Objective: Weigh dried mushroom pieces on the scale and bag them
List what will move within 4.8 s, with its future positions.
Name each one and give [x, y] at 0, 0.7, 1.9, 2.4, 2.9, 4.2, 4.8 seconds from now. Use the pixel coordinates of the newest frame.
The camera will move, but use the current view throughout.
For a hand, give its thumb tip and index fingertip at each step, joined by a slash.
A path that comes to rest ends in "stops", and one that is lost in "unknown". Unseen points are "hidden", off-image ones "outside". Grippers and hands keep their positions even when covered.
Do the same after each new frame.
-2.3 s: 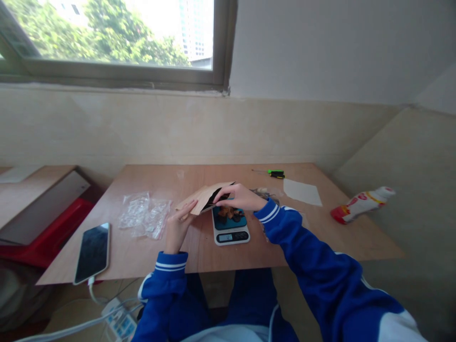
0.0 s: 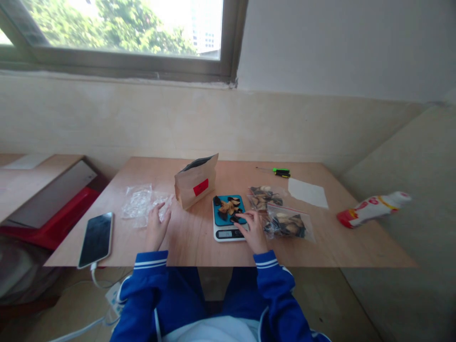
brown paper pouch with red label: [197, 182] [197, 182] [199, 181] [210, 190] [200, 195] [212, 192] [206, 191]
left hand: [170, 212]/[165, 205] [176, 199]/[174, 193] [192, 178]/[191, 168] [197, 197]/[199, 195] [207, 215]/[216, 213] [204, 210]/[205, 199] [198, 200]/[199, 193]
right hand: [238, 221]/[237, 215] [262, 242]/[255, 235] [252, 230]/[244, 226] [227, 193]/[217, 193] [204, 211]/[188, 205] [210, 201]/[207, 200] [216, 191]/[211, 189]

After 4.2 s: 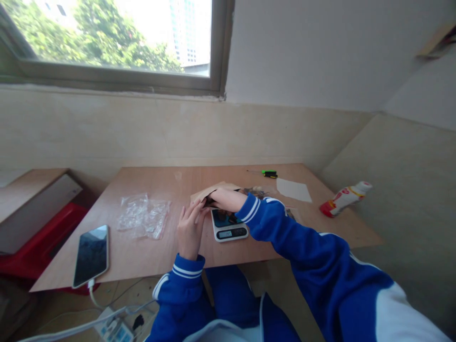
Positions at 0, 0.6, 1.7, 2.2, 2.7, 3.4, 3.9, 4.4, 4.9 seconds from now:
brown paper pouch with red label: [210, 195] [206, 194] [193, 188] [192, 190] [191, 189] stops
clear zip bag: [155, 218] [155, 218] [155, 218] [155, 218] [155, 218] [155, 218] [159, 215] [207, 214] [215, 211]
small dried mushroom slice: hidden hidden hidden [224, 219] [247, 219] [253, 222] stops
left hand: [206, 211]/[206, 201] [200, 202]/[201, 196] [181, 185]/[181, 183] [178, 186]/[178, 184] [177, 187]/[178, 182] [167, 205]/[156, 194] [163, 225]/[162, 225] [196, 239]/[194, 238] [198, 235]/[201, 236]
right hand: [210, 203]/[207, 202] [216, 193]/[211, 192] [226, 225]/[225, 224] [225, 221]/[221, 218] [250, 221]/[248, 221] [255, 222]/[255, 222] [258, 227]/[253, 223] [192, 232]/[193, 233] [200, 230]/[199, 235]

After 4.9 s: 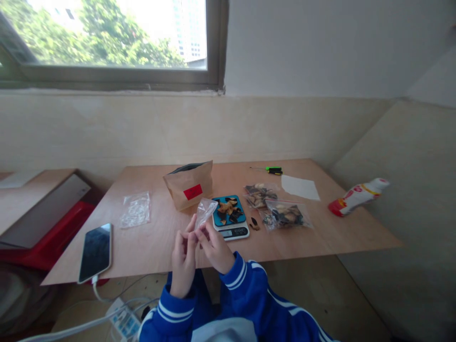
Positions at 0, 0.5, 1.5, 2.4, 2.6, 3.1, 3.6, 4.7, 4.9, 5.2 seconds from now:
clear zip bag: [203, 215] [190, 226] [199, 215] [196, 211] [196, 211] [197, 212] [199, 216] [199, 217] stops
bunch of dried mushroom pieces: [227, 210] [227, 210] [227, 210] [223, 214] [225, 214] [228, 204] [206, 205] [203, 219] stops
dark dried mushroom piece: [215, 202] [215, 202] [215, 202] [215, 202] [215, 202] [215, 202] hidden [218, 203] [221, 200] [199, 204]
thin dried mushroom piece: hidden [236, 212] [239, 204] [196, 215] [196, 215] [196, 217] [198, 217] [197, 224] [197, 224] hidden
left hand: [194, 236]/[198, 236] [170, 227]/[171, 236] [189, 215]/[190, 221] [182, 210]/[185, 218] [182, 211]/[185, 218] [184, 212]/[187, 218] [189, 211]/[191, 217] [183, 211]/[185, 218] [184, 210]/[185, 218] [186, 210]/[188, 216]
right hand: [195, 231]/[195, 235] [205, 235]/[207, 243] [235, 208]/[236, 199] [221, 224]/[217, 207] [224, 220]/[217, 210] [225, 205]/[224, 197] [201, 211]/[201, 200] [221, 209]/[214, 204] [223, 204]/[216, 199] [211, 209]/[202, 200]

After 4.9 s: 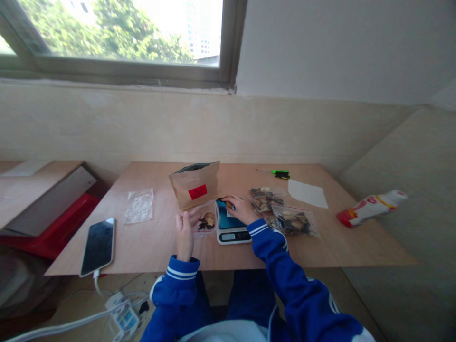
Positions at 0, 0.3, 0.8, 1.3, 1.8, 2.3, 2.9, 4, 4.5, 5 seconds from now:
clear zip bag: [204, 219] [206, 221] [203, 220] [209, 217] [217, 218] [224, 216] [222, 220] [223, 220] [226, 222] [222, 220]
bunch of dried mushroom pieces: [207, 220] [210, 222] [206, 221] [212, 218] [218, 221] [227, 219] [223, 224] [222, 226] [226, 227] [221, 224]
dark dried mushroom piece: [226, 201] [205, 205] [198, 223] [204, 220] hidden hidden hidden hidden hidden hidden
tan and black mushroom piece: hidden hidden [238, 205] [221, 196] hidden hidden hidden hidden hidden hidden
left hand: [188, 210]/[189, 218] [190, 210]/[192, 217] [190, 210]/[191, 218] [196, 207]/[197, 211] [207, 201]/[207, 207] [204, 206]/[212, 203] [201, 206]/[208, 209] [198, 209]/[199, 210] [199, 209]/[199, 210] [203, 212]/[204, 213]
right hand: [227, 206]/[221, 200] [217, 211]/[208, 202] [236, 207]/[232, 199] [226, 202]/[221, 187] [232, 214]/[227, 204] [238, 198]/[236, 198] [242, 205]/[235, 210] [250, 207]/[241, 209] [254, 205]/[249, 210] [247, 208]/[247, 194]

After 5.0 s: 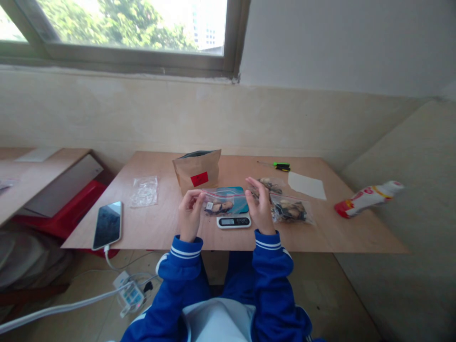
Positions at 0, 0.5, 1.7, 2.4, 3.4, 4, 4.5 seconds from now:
clear zip bag: [222, 202] [221, 207] [220, 210] [219, 210] [217, 209] [215, 206] [210, 205]
bunch of dried mushroom pieces: [220, 206] [222, 210] [220, 215] [219, 214] [218, 213] [216, 209] [210, 208]
left hand: [203, 194]/[204, 196] [214, 198]/[214, 199] [217, 200]/[218, 200] [214, 201]/[214, 199] [212, 197]/[211, 197] [209, 201]/[209, 199] [207, 201]/[207, 199]
right hand: [245, 192]/[246, 180] [224, 195]/[224, 202] [222, 196]/[221, 202] [223, 198]/[218, 202] [217, 198]/[215, 200] [224, 198]/[218, 202] [215, 201]/[214, 197]

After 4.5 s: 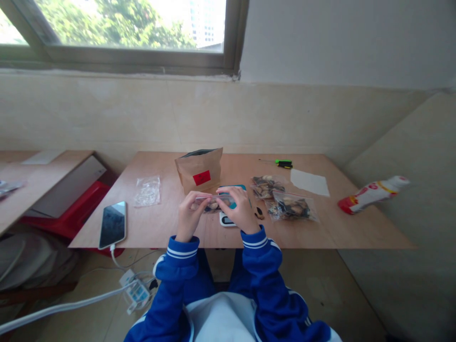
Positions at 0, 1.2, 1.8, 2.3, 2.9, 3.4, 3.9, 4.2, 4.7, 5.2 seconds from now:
clear zip bag: [213, 203] [214, 204] [210, 206] [209, 207] [208, 208] [252, 192] [292, 202] stops
small dried mushroom slice: [259, 213] [259, 213] [259, 213] [259, 213] [259, 213] [259, 213] [259, 213] [259, 214] [259, 213] [243, 194]
bunch of dried mushroom pieces: [213, 206] [215, 207] [213, 210] [210, 211] [209, 213] [254, 197] [292, 204] stops
left hand: [210, 199]/[210, 198] [208, 200]/[208, 199] [206, 201]/[207, 199] [199, 199]/[199, 199] [181, 192]/[188, 200] [193, 193]/[205, 196] [194, 199]/[202, 204] [191, 200]/[199, 204] [190, 200]/[197, 205] [185, 200]/[193, 205]
right hand: [218, 199]/[217, 195] [223, 196]/[219, 201] [218, 200]/[217, 203] [225, 201]/[221, 204] [226, 212]/[221, 203] [268, 192]/[268, 190] [304, 194]/[311, 188] [257, 214]/[253, 210] [259, 213]/[254, 213] [243, 196]/[236, 187]

